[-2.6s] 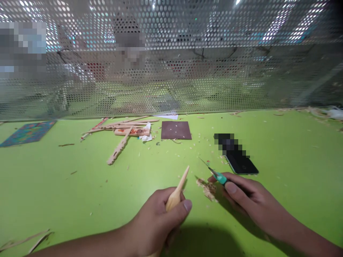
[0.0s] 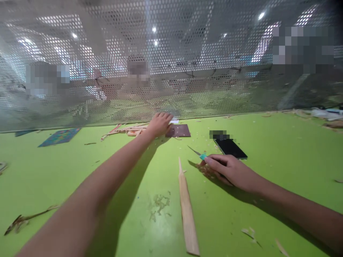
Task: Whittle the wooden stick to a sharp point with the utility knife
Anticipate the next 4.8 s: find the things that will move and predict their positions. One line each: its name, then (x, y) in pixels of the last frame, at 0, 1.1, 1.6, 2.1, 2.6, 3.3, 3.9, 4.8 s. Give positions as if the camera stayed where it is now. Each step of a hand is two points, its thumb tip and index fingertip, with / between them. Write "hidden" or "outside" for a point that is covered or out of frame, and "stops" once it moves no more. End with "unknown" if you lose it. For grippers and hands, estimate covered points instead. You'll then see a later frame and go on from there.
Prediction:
tapered wooden stick: (186, 203) (199, 175) (190, 159) (186, 170) (166, 153) (172, 188) (172, 179) (171, 179)
green and black utility knife: (208, 160) (220, 167) (230, 155) (227, 157) (225, 166) (225, 163) (207, 178) (200, 188)
left hand: (173, 126)/(174, 119) (170, 164)/(177, 162) (176, 170)/(176, 167) (189, 175)/(189, 180) (183, 163)/(181, 163) (187, 177)/(195, 191) (196, 186)/(191, 194) (194, 184)/(188, 198)
right hand: (201, 160)/(202, 169) (205, 159)/(206, 168) (213, 150)/(218, 159) (213, 146)/(212, 158) (203, 170)/(209, 172) (207, 158)/(206, 163) (200, 183)/(197, 181) (195, 193)/(190, 183)

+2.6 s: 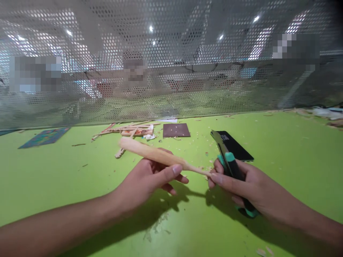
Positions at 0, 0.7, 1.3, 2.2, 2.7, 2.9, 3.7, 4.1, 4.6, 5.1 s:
tapered wooden stick: (163, 158) (171, 205) (171, 189) (170, 189) (168, 187) (168, 189) (169, 185) stops
green and black utility knife: (234, 171) (232, 167) (211, 184) (204, 197) (207, 180) (204, 195) (210, 176) (204, 191) (200, 195) (208, 178)
left hand: (184, 168)/(182, 167) (189, 184)/(199, 202) (200, 196)/(194, 204) (197, 193)/(190, 209) (196, 190)/(189, 205) (198, 194)/(191, 206) (194, 186)/(191, 200) (196, 188)/(190, 197) (197, 187)/(187, 200) (194, 187)/(191, 200)
right hand: (207, 176)/(213, 177) (212, 161)/(210, 167) (203, 191)/(199, 188) (198, 204)/(192, 190) (204, 188)/(197, 172) (199, 199)/(191, 191) (207, 183)/(201, 168) (199, 195)/(191, 187) (198, 201)/(191, 186) (205, 185)/(197, 169)

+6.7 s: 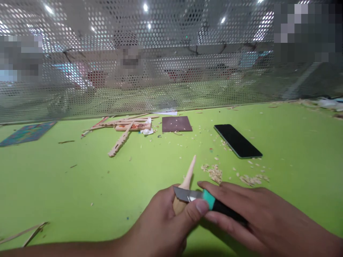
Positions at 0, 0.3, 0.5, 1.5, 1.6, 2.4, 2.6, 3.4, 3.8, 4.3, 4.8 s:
green and black utility knife: (215, 204) (217, 190) (226, 183) (219, 184) (218, 189) (225, 178) (221, 183) (212, 203) (219, 186) (214, 204) (213, 200)
left hand: (209, 202)/(206, 213) (203, 192)/(196, 211) (205, 195)/(200, 210) (203, 191)/(200, 209) (205, 192)/(204, 207) (207, 199)/(197, 204) (210, 203)/(203, 204) (206, 198)/(198, 212) (212, 206)/(212, 200) (206, 200)/(201, 208) (202, 189)/(196, 209)
right hand: (210, 213)/(195, 192) (221, 203)/(204, 178) (224, 193)/(209, 170) (218, 194)/(204, 173) (216, 199)/(201, 180) (220, 185)/(210, 168) (216, 189)/(205, 173) (208, 209)/(194, 189) (215, 195)/(202, 179) (210, 212)/(195, 191) (211, 209)/(199, 183)

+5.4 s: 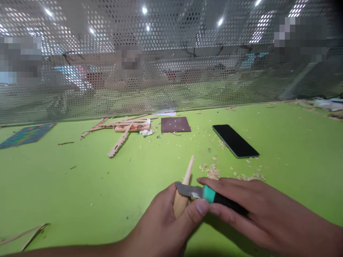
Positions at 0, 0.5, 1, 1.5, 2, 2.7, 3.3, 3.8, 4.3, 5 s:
green and black utility knife: (215, 198) (213, 198) (216, 197) (219, 177) (214, 192) (213, 191) (216, 183) (226, 171) (222, 172) (209, 197)
left hand: (208, 200)/(208, 202) (204, 192)/(199, 208) (207, 198)/(204, 206) (199, 193)/(196, 204) (202, 190)/(199, 204) (202, 189)/(200, 201) (201, 192)/(198, 204) (197, 190)/(196, 206) (202, 195)/(190, 206) (216, 211)/(198, 212)
right hand: (208, 207)/(194, 193) (210, 210)/(198, 184) (212, 202)/(197, 186) (214, 185)/(204, 162) (209, 201)/(196, 179) (210, 200)/(197, 179) (212, 190)/(200, 171) (218, 176)/(208, 157) (219, 178)/(211, 166) (207, 204)/(200, 200)

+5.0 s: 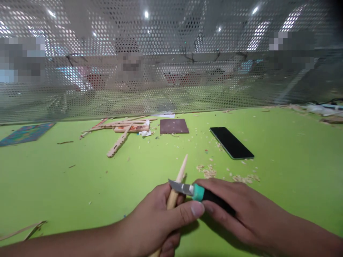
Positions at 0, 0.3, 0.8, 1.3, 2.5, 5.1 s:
tapered wooden stick: (171, 204) (171, 205) (171, 202) (171, 208) (168, 222) (141, 145)
green and black utility knife: (205, 196) (204, 198) (208, 179) (204, 200) (206, 186) (180, 145)
left hand: (211, 206)/(194, 209) (206, 199)/(191, 221) (191, 184)/(184, 209) (203, 201)/(184, 229) (203, 199)/(195, 201) (170, 137)/(170, 140)
right hand: (203, 202)/(196, 199) (201, 208)/(194, 204) (207, 186)/(197, 172) (201, 211)/(190, 197) (201, 196)/(192, 186) unknown

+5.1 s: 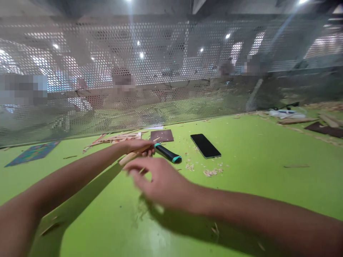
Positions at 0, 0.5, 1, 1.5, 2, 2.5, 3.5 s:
tapered wooden stick: (135, 154) (134, 206) (151, 201) (150, 191) stops
green and black utility knife: (166, 152) (168, 168) (184, 173) (185, 178) (181, 192) (187, 175) (185, 183)
left hand: (157, 146)/(158, 148) (158, 163)/(154, 180) (165, 191)/(169, 183) (164, 187)/(161, 196) (165, 186)/(162, 200) (163, 181)/(161, 203) (165, 184)/(161, 204)

